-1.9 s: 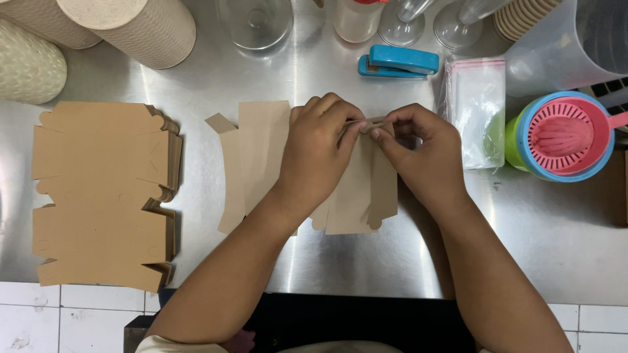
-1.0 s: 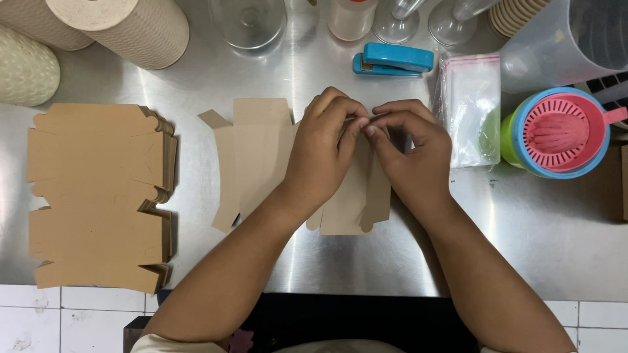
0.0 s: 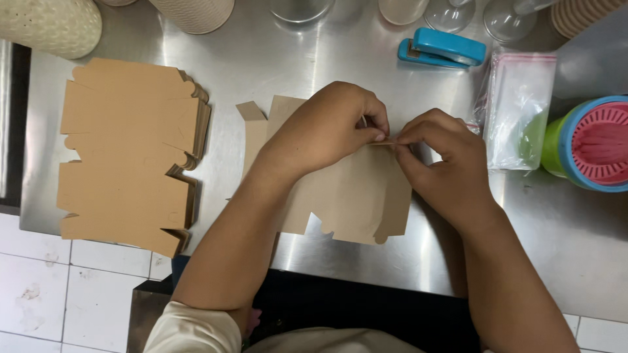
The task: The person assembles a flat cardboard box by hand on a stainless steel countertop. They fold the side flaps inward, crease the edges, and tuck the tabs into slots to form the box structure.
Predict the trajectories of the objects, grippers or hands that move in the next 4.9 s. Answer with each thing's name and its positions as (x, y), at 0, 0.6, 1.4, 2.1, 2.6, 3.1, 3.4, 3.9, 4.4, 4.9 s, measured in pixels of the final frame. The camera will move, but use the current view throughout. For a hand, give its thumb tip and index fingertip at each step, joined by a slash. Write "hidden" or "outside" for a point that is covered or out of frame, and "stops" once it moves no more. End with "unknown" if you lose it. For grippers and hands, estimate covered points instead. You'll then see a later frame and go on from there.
brown cardboard box blank: (326, 173) (327, 166) (317, 138) (360, 85) (352, 93) (353, 102) (356, 100) (359, 103) (365, 105) (360, 108)
left hand: (378, 134)/(386, 133) (388, 119)/(388, 128) (365, 78)/(368, 72) (399, 124)/(423, 119) (402, 125)/(396, 106) (409, 136)/(403, 140) (402, 141)/(392, 146) (411, 132)/(403, 136) (414, 147)/(401, 154) (412, 153)/(399, 157)
right hand: (398, 141)/(398, 148) (404, 135)/(402, 134) (412, 175)/(382, 151) (442, 115)/(448, 126) (428, 134)/(431, 143) (421, 145)/(422, 143) (418, 152)/(424, 144) (422, 151)/(429, 143) (426, 154)/(423, 153) (416, 165)/(417, 169)

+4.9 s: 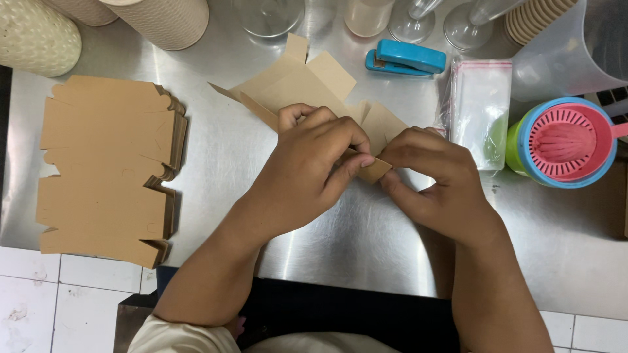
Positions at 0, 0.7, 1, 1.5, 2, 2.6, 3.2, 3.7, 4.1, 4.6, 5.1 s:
brown cardboard box blank: (322, 116) (310, 108) (315, 101) (325, 99) (327, 98) (335, 93) (335, 93) (334, 94) (334, 97) stops
left hand: (370, 156)/(359, 161) (369, 140)/(366, 128) (356, 129)/(353, 153) (351, 139)/(351, 151) (355, 144)/(351, 147) (367, 134)/(362, 142) (359, 132)/(366, 136) (366, 135)/(363, 149) (366, 143)/(360, 155) (369, 145)/(364, 151) (358, 153)/(358, 158)
right hand: (380, 169)/(381, 172) (367, 164)/(388, 136) (373, 157)/(403, 126) (373, 165)/(389, 129) (373, 161)/(389, 133) (388, 138)/(388, 147) (396, 136)/(400, 140) (391, 135)/(393, 143) (389, 134)/(389, 141) (383, 145)/(402, 108) (380, 172)/(388, 162)

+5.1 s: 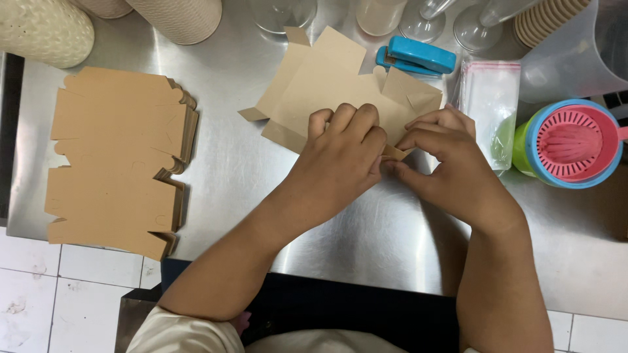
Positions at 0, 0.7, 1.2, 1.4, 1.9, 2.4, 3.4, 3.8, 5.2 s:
brown cardboard box blank: (345, 96) (338, 109) (341, 133) (337, 147) (326, 158) (329, 161) (415, 70) (433, 118) (351, 342)
left hand: (368, 149)/(367, 155) (392, 172)/(373, 170) (384, 194)/(372, 200) (407, 218)/(418, 160) (351, 140)/(352, 121) (364, 125)/(358, 137) (327, 89)/(352, 61) (373, 125)/(405, 104) (306, 286)/(321, 284)
right hand: (388, 169)/(397, 159) (387, 172)/(387, 176) (425, 115)/(426, 99) (406, 125)/(404, 127) (386, 143)/(385, 141) (387, 139)/(380, 141) (438, 104)/(441, 119) (419, 124)/(413, 95) (360, 285)/(356, 290)

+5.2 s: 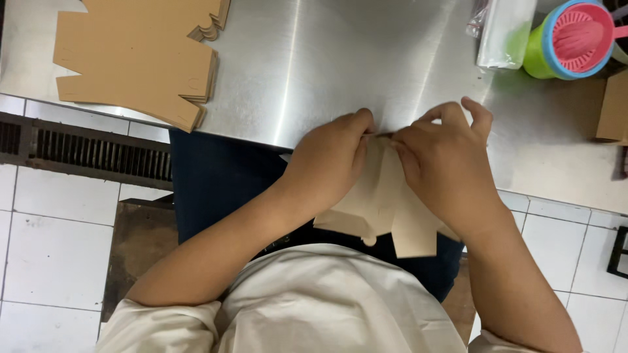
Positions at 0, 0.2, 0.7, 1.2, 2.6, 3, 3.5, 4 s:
brown cardboard box blank: (392, 191) (402, 171) (401, 129) (397, 129) (392, 137) (389, 138) (389, 139) (383, 141)
left hand: (356, 139)/(368, 140) (372, 112)/(373, 127) (367, 79)/(371, 87) (365, 83)/(368, 92) (366, 91)/(367, 99) (362, 87)/(364, 99) (366, 99)/(372, 102) (360, 103)/(357, 106)
right hand: (404, 141)/(396, 152) (401, 112)/(396, 122) (385, 76)/(387, 83) (386, 79)/(387, 87) (376, 94)/(378, 99) (377, 97)/(384, 101) (384, 89)/(391, 99) (377, 98)/(376, 98)

